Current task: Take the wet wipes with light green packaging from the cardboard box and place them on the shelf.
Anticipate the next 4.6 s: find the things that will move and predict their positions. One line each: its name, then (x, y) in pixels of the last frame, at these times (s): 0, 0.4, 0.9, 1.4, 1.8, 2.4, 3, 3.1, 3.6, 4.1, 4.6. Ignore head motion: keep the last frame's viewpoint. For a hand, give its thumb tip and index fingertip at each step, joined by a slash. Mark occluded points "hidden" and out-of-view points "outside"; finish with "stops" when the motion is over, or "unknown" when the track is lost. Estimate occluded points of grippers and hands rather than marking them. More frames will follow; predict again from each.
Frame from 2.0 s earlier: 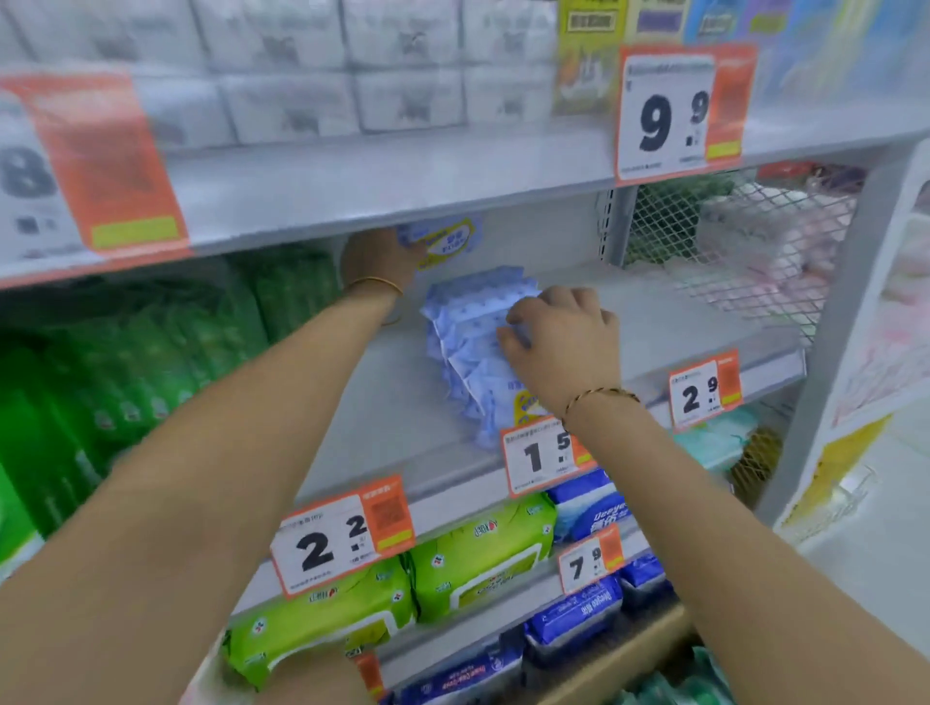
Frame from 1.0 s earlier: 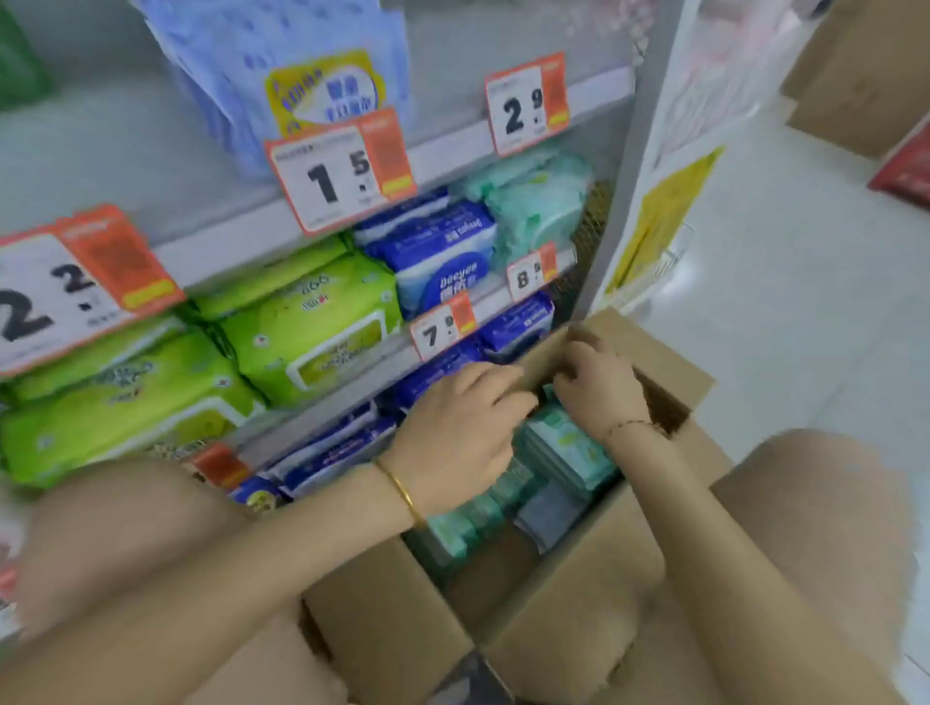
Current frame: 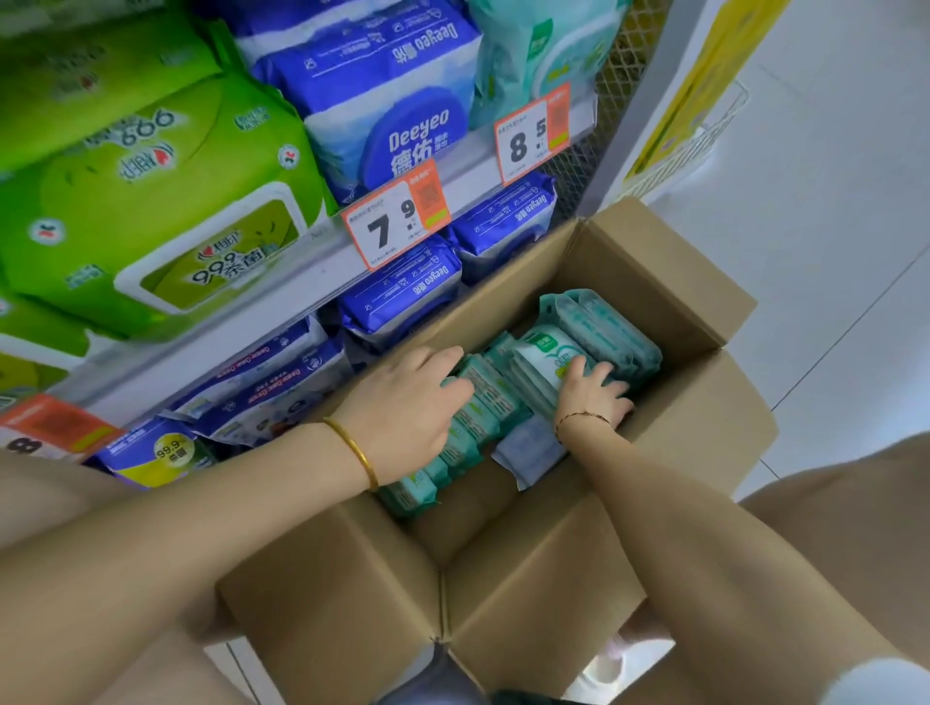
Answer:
light green wet wipes pack: (552, 362) (530, 363) (289, 396) hidden hidden hidden hidden hidden hidden hidden hidden
light green wet wipes pack: (596, 334) (596, 334) (596, 334) (596, 334) (596, 334) (596, 334) (596, 334) (596, 334) (596, 334) (575, 343) (584, 338)
left hand: (447, 408)/(466, 376) (464, 395)/(458, 350) (327, 355)/(343, 313) unknown
right hand: (570, 401)/(584, 362) (517, 392)/(560, 359) (309, 437)/(362, 309) unknown

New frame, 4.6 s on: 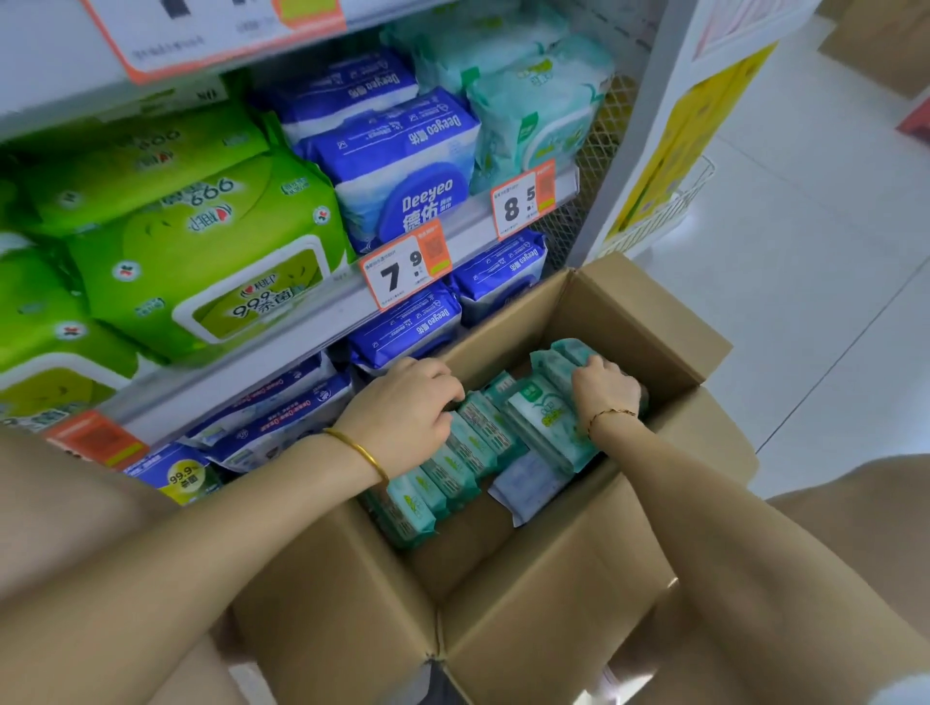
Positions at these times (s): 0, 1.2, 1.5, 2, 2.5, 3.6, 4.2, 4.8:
light green wet wipes pack: (574, 375) (193, 335) hidden outside outside hidden hidden outside
light green wet wipes pack: (549, 420) (549, 420) (549, 420) hidden hidden (545, 413) (492, 386) (73, 435)
left hand: (451, 402)/(467, 382) (153, 354)/(214, 246) unknown
right hand: (594, 392)/(586, 377) (260, 345)/(254, 302) unknown

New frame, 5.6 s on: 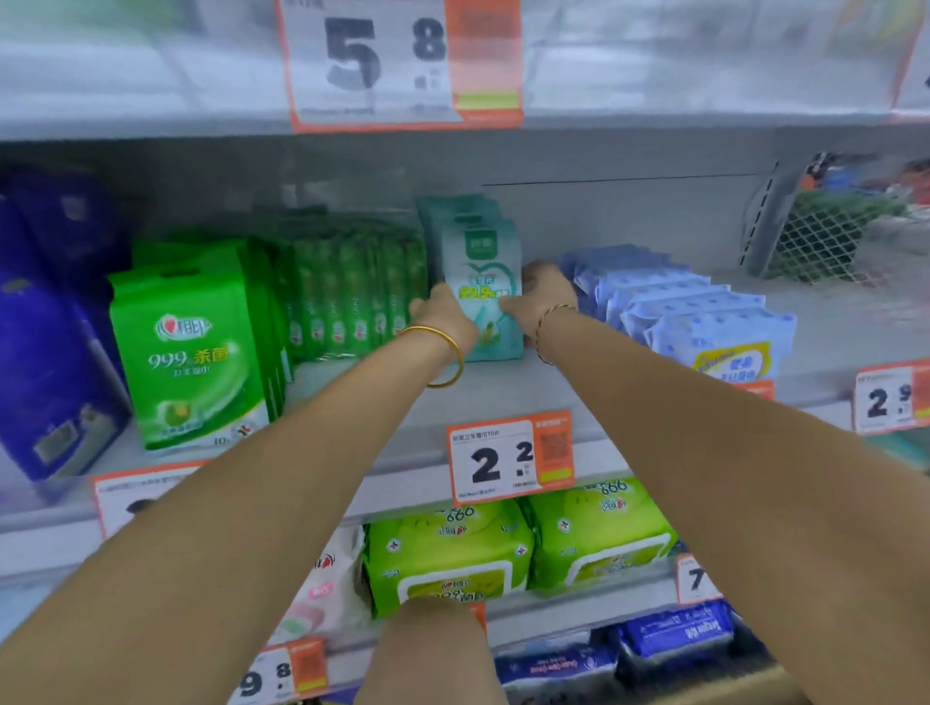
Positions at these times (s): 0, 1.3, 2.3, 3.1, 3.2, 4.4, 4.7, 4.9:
light green wet wipes pack: (482, 288) hidden hidden (443, 247) (443, 247) hidden hidden hidden
light green wet wipes pack: hidden outside outside (531, 328) (501, 288) (482, 307) stops
left hand: (466, 324)/(448, 293) outside outside (488, 347)/(509, 342) (469, 320)/(494, 302) (709, 671)/(747, 642) outside outside
right hand: (502, 299)/(508, 288) outside outside (544, 329)/(558, 315) (513, 292)/(522, 273) (742, 665)/(739, 631) outside outside

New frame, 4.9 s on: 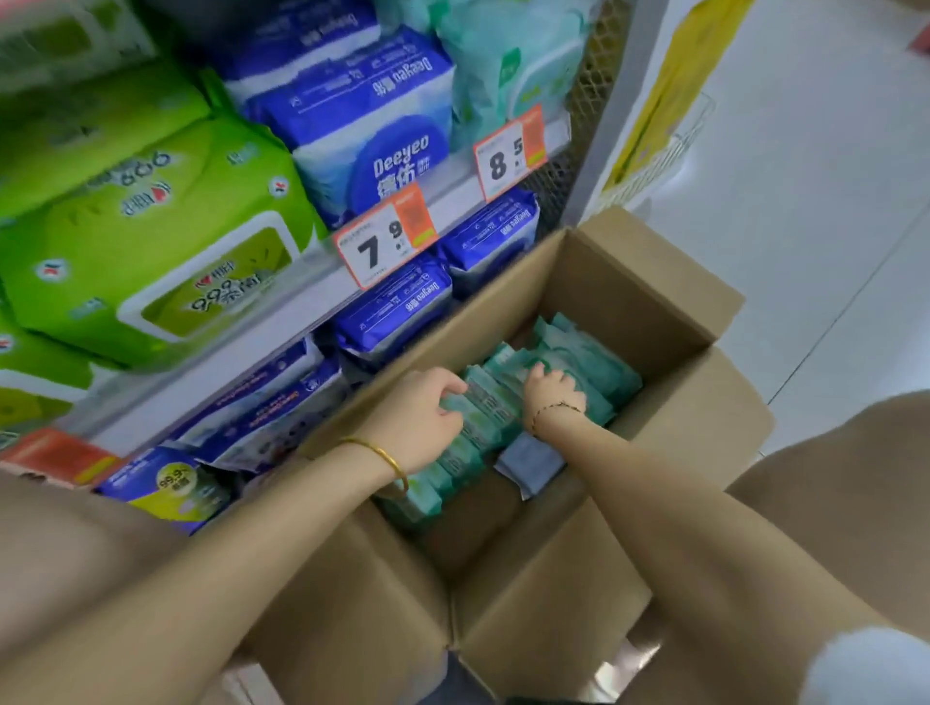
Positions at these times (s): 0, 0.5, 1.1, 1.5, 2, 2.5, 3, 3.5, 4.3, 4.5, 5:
light green wet wipes pack: (535, 381) (537, 381) (405, 470) (151, 644) hidden hidden hidden hidden hidden hidden hidden
light green wet wipes pack: hidden hidden hidden (529, 392) (529, 392) (529, 392) (529, 392) (532, 389) (536, 385) (538, 392) (469, 411)
left hand: (455, 404)/(464, 379) (453, 407)/(461, 383) (415, 409)/(419, 407) (195, 454)/(254, 394) unknown
right hand: (533, 404)/(547, 365) (542, 417)/(568, 373) (404, 460)/(444, 383) (272, 456)/(282, 434) unknown

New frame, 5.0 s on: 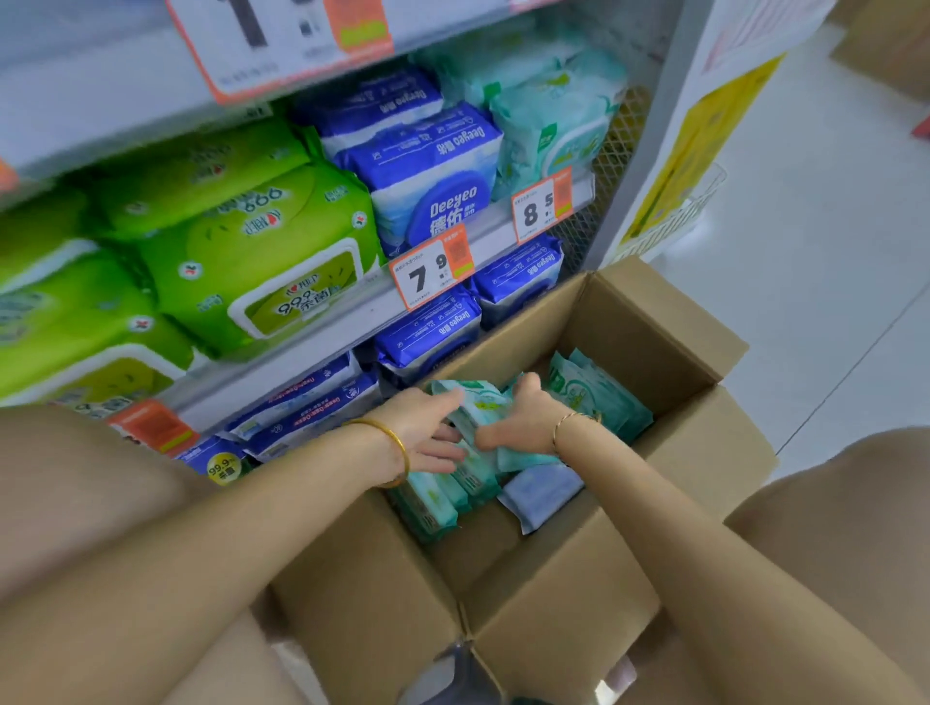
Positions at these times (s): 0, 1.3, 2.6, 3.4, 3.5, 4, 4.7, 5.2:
light green wet wipes pack: (491, 423) outside hidden hidden hidden outside stops
light green wet wipes pack: (584, 395) hidden (578, 386) (572, 403) (567, 420) (426, 411) outside outside
left hand: (466, 394)/(461, 409) outside (472, 410)/(483, 381) (468, 417)/(474, 393) (469, 416)/(474, 403) (384, 423)/(394, 420) unknown
right hand: (471, 437)/(519, 383) outside (583, 413)/(590, 391) (593, 405)/(588, 400) (572, 407)/(568, 407) (443, 449)/(441, 421) unknown

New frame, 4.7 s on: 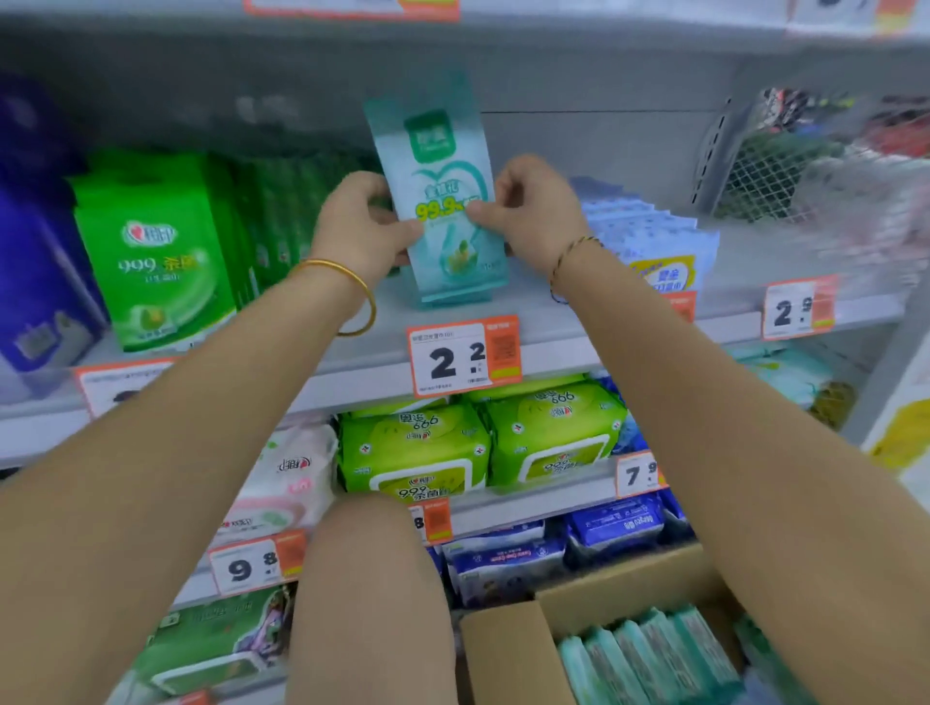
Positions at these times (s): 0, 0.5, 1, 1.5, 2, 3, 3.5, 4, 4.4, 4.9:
light green wet wipes pack: (439, 196) (450, 233) (442, 233) (442, 233) (442, 233) (442, 233) (442, 233) hidden hidden hidden
light green wet wipes pack: (767, 657) (778, 659) (788, 661) (798, 663) (765, 643) (537, 310) (461, 229) (448, 244) (448, 244) hidden
left hand: (417, 228)/(404, 197) (429, 249)/(394, 222) (668, 540)/(682, 519) (690, 625)/(693, 609) (690, 632)/(691, 616) (514, 333)/(512, 339) (432, 265)/(410, 250) (509, 305)/(490, 264) (665, 561)/(663, 529) (682, 605)/(679, 582)
right hand: (466, 209)/(505, 201) (465, 267)/(505, 235) (666, 547)/(673, 550) (782, 659)/(800, 647) (790, 652)/(795, 653) (571, 335)/(560, 305) (483, 253)/(494, 229) (564, 305)/(583, 274) (733, 591)/(723, 579) (741, 683)/(740, 680)

